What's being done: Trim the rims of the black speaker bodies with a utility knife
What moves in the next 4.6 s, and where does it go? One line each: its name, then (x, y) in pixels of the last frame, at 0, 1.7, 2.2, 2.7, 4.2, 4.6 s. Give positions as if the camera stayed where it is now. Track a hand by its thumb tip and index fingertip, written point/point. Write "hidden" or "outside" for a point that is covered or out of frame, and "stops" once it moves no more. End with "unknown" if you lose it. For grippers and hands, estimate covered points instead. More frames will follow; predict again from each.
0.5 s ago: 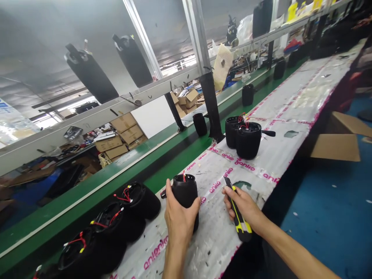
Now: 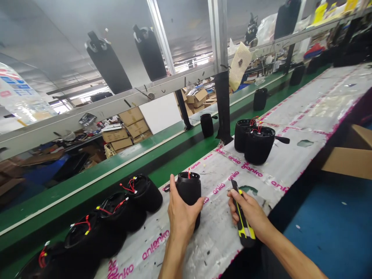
yellow and black utility knife: (242, 217) (204, 137) (205, 142) (208, 151) (227, 195) (220, 200)
black speaker body: (189, 197) (164, 176) stops
black speaker body: (207, 125) (207, 125) (200, 131) (199, 177) (204, 217) (203, 219)
right hand: (230, 189)/(229, 195) (201, 143)/(201, 136) (196, 131)/(197, 127) (199, 162)/(202, 159) (224, 201)/(218, 192) (219, 204)/(225, 202)

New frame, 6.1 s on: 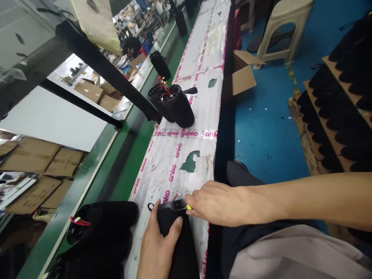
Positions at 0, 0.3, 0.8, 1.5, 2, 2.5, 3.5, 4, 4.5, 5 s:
yellow and black utility knife: (190, 208) (189, 208) (188, 207) (188, 207) (181, 216) (168, 227) (159, 238) (160, 235) (163, 235) (158, 233)
black speaker body: (179, 239) (178, 236) (177, 237) (178, 237) (171, 248) (154, 252) (147, 255) (150, 251) (153, 247) (149, 245)
left hand: (176, 214)/(159, 200) (177, 214)/(161, 200) (175, 213)/(162, 200) (177, 212)/(162, 200) (168, 232)/(151, 207) (134, 239)/(118, 222) (138, 248)/(113, 233) (143, 241)/(113, 232) (149, 235)/(116, 231) (147, 233)/(114, 231)
right hand: (188, 214)/(192, 204) (189, 213)/(192, 205) (187, 214)/(189, 203) (186, 214)/(190, 204) (179, 225)/(181, 213) (163, 232)/(172, 229) (160, 243)/(165, 241) (163, 239)/(167, 239) (178, 230)/(172, 239) (178, 227)/(169, 233)

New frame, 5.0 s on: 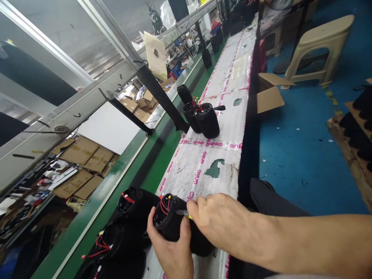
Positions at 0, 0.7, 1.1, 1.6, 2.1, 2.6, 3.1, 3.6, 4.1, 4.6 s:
yellow and black utility knife: (190, 216) (197, 219) (188, 221) (188, 220) (189, 222) (194, 235) (204, 217) (205, 214) (206, 236) (198, 214)
black speaker body: (181, 225) (183, 242) (185, 241) (185, 240) (184, 238) (182, 243) (192, 244) (184, 230) (191, 244) (196, 245)
left hand: (181, 213)/(154, 207) (168, 221)/(152, 215) (173, 223)/(154, 213) (173, 222)/(154, 213) (178, 222)/(152, 217) (169, 222)/(152, 215) (163, 225)/(160, 211) (151, 229)/(157, 210) (168, 228)/(170, 215) (181, 224)/(176, 209)
right hand: (207, 215)/(199, 218) (203, 221)/(203, 224) (195, 218)/(193, 219) (198, 214)/(193, 217) (205, 219)/(198, 220) (190, 229)/(193, 227) (202, 226)/(200, 222) (200, 246)/(191, 212) (206, 237)/(197, 235) (205, 208)/(197, 210)

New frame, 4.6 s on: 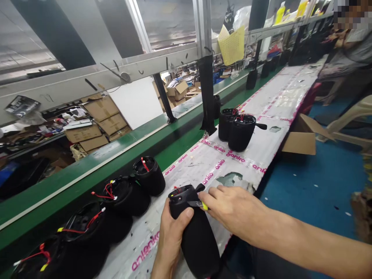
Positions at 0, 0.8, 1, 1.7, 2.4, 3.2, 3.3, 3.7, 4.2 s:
yellow and black utility knife: (205, 206) (199, 205) (200, 205) (208, 209) (199, 206) (201, 208) (199, 205) (208, 201) (230, 208)
left hand: (189, 206)/(183, 192) (192, 207)/(181, 194) (193, 207)/(181, 195) (187, 206)/(180, 194) (187, 208)/(178, 192) (193, 209)/(177, 192) (190, 209)/(177, 192) (181, 208)/(177, 194) (182, 210)/(174, 195)
right hand: (212, 205)/(206, 202) (220, 198)/(212, 203) (219, 200)/(211, 203) (206, 204)/(206, 204) (205, 206)/(203, 206) (218, 202)/(210, 208) (212, 204)/(207, 209) (202, 204)/(203, 202) (211, 185)/(214, 193)

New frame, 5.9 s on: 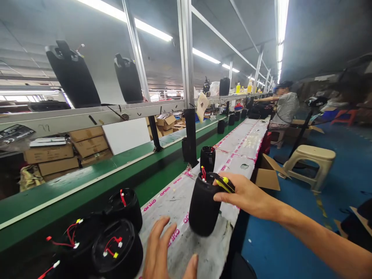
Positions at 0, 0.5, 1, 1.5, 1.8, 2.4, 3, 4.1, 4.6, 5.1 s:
yellow and black utility knife: (225, 183) (207, 218) (207, 233) (209, 236) (211, 237) (210, 236) (207, 233) (211, 234) (208, 232) (207, 231)
black speaker body: (205, 205) (181, 265) (187, 263) (189, 261) (190, 262) (191, 262) (190, 261) (193, 260) (189, 261) (189, 261)
left hand: (193, 244)/(176, 218) (183, 240)/(183, 220) (192, 239)/(182, 219) (195, 241)/(181, 220) (196, 243)/(182, 219) (195, 240)/(182, 219) (197, 241)/(181, 216) (200, 242)/(184, 215) (198, 243)/(182, 216) (197, 241)/(183, 215)
right hand: (214, 195)/(219, 192) (202, 226)/(197, 217) (212, 237)/(209, 236) (216, 235)/(214, 238) (223, 234)/(217, 238) (206, 238)/(211, 236) (206, 238)/(210, 236) (211, 237)/(213, 235) (207, 239)/(212, 235) (206, 238)/(212, 234)

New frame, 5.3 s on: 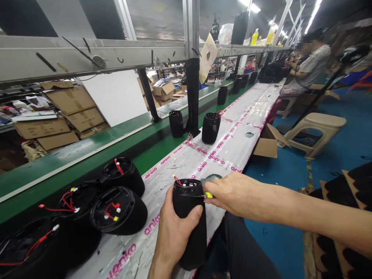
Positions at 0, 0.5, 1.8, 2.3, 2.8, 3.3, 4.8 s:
left hand: (198, 204)/(182, 181) (200, 203)/(180, 181) (188, 200)/(187, 187) (191, 199)/(176, 185) (194, 202)/(176, 184) (195, 202)/(172, 180) (192, 204)/(174, 181)
right hand: (207, 201)/(214, 198) (213, 195)/(216, 196) (206, 198)/(203, 194) (203, 204)/(203, 202) (206, 200)/(211, 201) (216, 194)/(214, 201) (209, 191)/(212, 195)

